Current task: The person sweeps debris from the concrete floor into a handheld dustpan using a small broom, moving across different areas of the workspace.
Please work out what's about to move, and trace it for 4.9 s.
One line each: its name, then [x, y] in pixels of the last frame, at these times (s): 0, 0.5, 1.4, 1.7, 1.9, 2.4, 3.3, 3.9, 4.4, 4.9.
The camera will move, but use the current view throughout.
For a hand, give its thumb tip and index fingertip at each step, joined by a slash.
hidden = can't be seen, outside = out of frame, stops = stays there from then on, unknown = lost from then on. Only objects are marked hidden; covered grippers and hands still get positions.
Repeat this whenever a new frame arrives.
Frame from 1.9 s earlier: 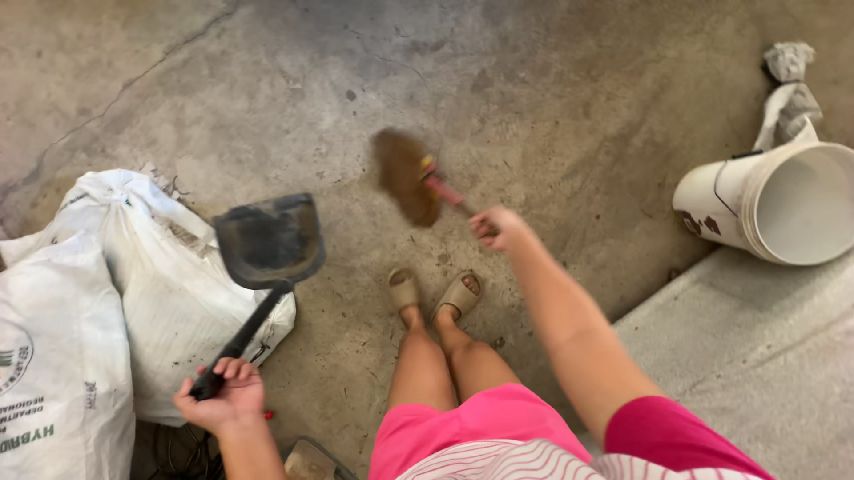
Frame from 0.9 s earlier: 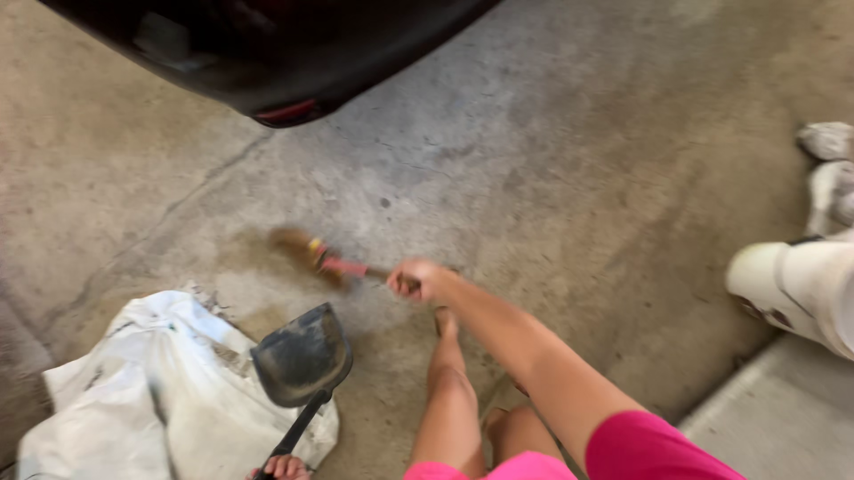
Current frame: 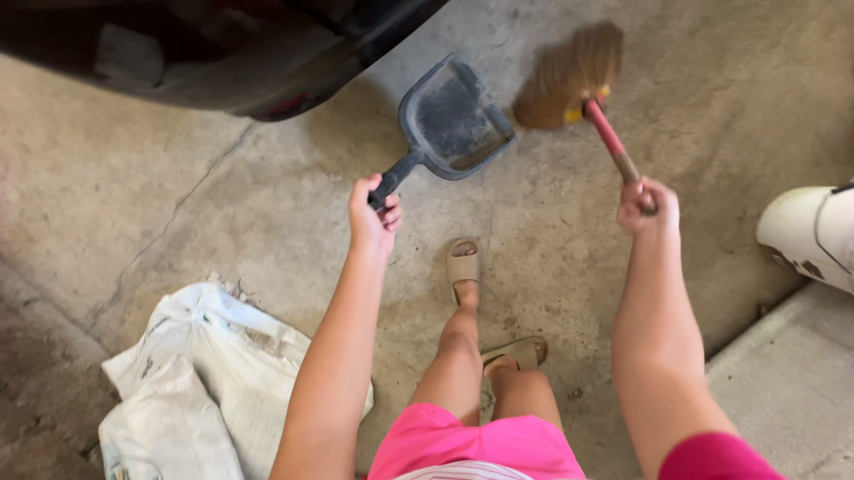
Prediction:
dark gray long-handled dustpan: [451, 125] [503, 121] [610, 156] [641, 152] [655, 144] [682, 116] [664, 122] [652, 132] [765, 59] outside
straw broom with pink handle: [592, 109] [567, 80] [802, 318] [767, 301] [792, 195] [718, 171] [714, 162] [760, 152] outside outside
left hand: [373, 180]/[379, 182] [433, 151]/[432, 155] [535, 150]/[532, 158] [582, 156]/[575, 160] [611, 149]/[600, 152] [678, 123]/[663, 132] [647, 131]/[638, 137] [608, 136]/[602, 149] [670, 96]/[662, 100] outside
right hand: [643, 179]/[632, 179] [603, 206]/[605, 211] [743, 439]/[745, 441] [738, 323]/[740, 329] [740, 249]/[738, 252] [728, 308]/[718, 305] [723, 304]/[709, 294] [740, 266]/[732, 261] outside/[844, 261] outside

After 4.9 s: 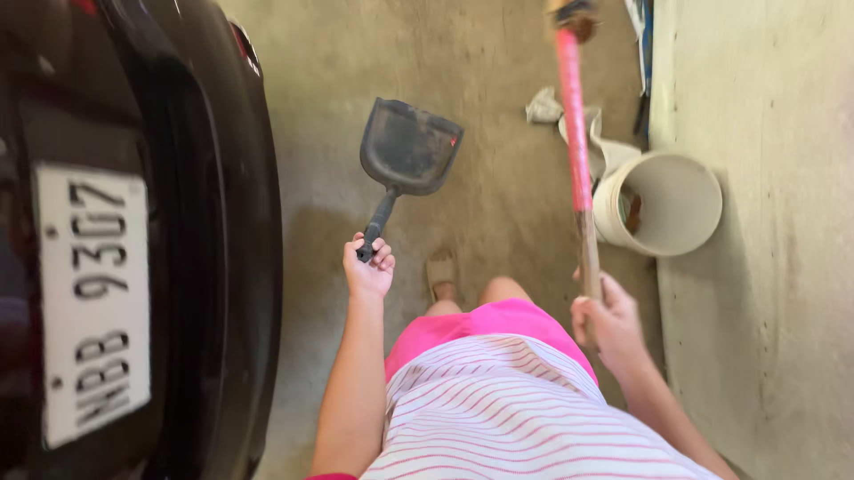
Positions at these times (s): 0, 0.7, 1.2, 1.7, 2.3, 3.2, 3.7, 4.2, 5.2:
dark gray long-handled dustpan: [407, 155] outside outside outside outside outside outside outside outside
straw broom with pink handle: [570, 73] outside outside outside outside outside outside outside outside
left hand: [359, 239]/[359, 235] [435, 25]/[432, 26] outside outside outside outside outside outside outside
right hand: [582, 296]/[576, 264] [631, 56]/[632, 58] outside outside outside outside outside outside outside

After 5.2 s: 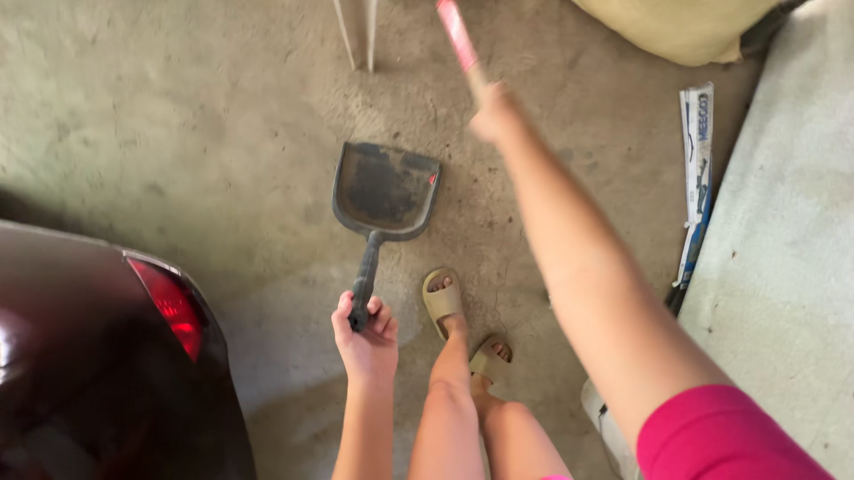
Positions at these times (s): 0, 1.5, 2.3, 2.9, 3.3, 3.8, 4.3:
dark gray long-handled dustpan: [384, 199] [395, 290] [409, 339] [408, 364] [404, 366] [397, 387] [385, 395]
straw broom with pink handle: [454, 24] [454, 283] [476, 304] [540, 283] [462, 364] [504, 334] [443, 412]
left hand: [344, 300]/[350, 297] [376, 347]/[379, 348] [383, 359]/[389, 361] [373, 401]/[378, 403] [398, 392]/[397, 392] [377, 427]/[376, 420] [371, 428]/[370, 422]
right hand: [486, 110]/[485, 94] [554, 409]/[534, 360] [540, 404]/[531, 371] [623, 421]/[614, 376] [541, 476]/[531, 431] outside/[573, 433] outside

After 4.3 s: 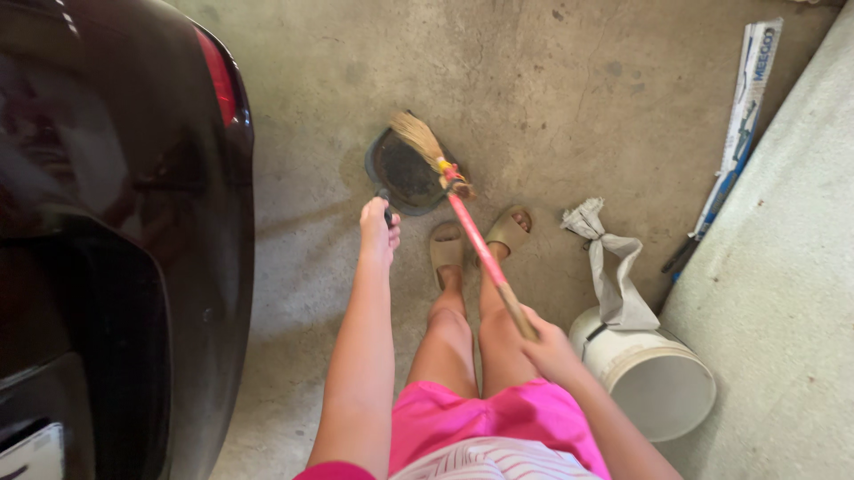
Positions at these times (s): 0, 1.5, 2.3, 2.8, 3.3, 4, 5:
dark gray long-handled dustpan: [404, 175] [480, 221] outside outside outside outside outside
straw broom with pink handle: [456, 200] [614, 279] outside outside outside outside outside
left hand: [384, 201]/[383, 202] [366, 356]/[370, 344] outside outside outside outside outside
right hand: [526, 346]/[517, 302] outside/[649, 475] outside outside outside outside outside

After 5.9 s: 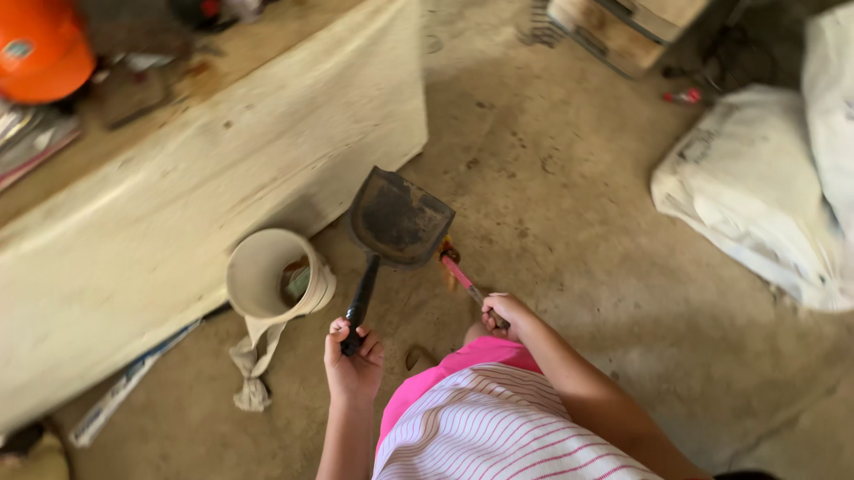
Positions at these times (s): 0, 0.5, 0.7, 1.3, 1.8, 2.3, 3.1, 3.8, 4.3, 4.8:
dark gray long-handled dustpan: [396, 227] [532, 185] [588, 167] [711, 168] [816, 218] outside outside outside outside outside
straw broom with pink handle: [452, 267] [566, 244] [617, 232] [716, 234] [828, 296] outside outside outside outside outside
left hand: [344, 330]/[343, 328] [462, 240]/[459, 240] [518, 208]/[514, 210] [626, 156]/[622, 158] [745, 159]/[742, 161] outside outside outside outside outside
right hand: [486, 308]/[488, 307] [583, 292]/[585, 295] [625, 285]/[625, 285] [695, 275]/[691, 280] [764, 311]/[764, 313] outside outside outside outside outside

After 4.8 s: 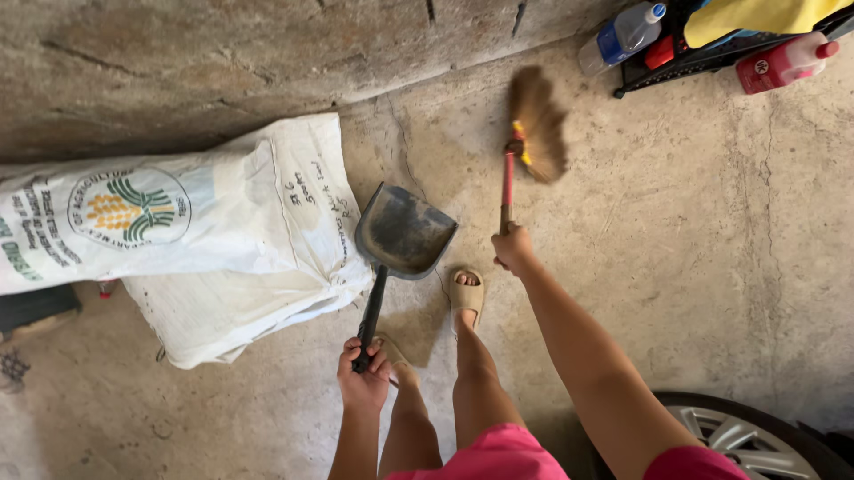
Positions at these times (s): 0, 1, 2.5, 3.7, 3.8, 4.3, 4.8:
dark gray long-handled dustpan: [402, 239] [392, 266] [351, 360] [310, 420] [312, 423] [310, 448] outside
straw broom with pink handle: [512, 152] [437, 179] [380, 224] [391, 381] [386, 400] [410, 399] [340, 477]
left hand: [356, 351]/[356, 346] [365, 359]/[365, 360] outside outside outside outside outside
right hand: [496, 238]/[502, 229] [477, 278]/[478, 249] [436, 313]/[433, 280] outside/[428, 458] outside [421, 473]/[427, 453] outside

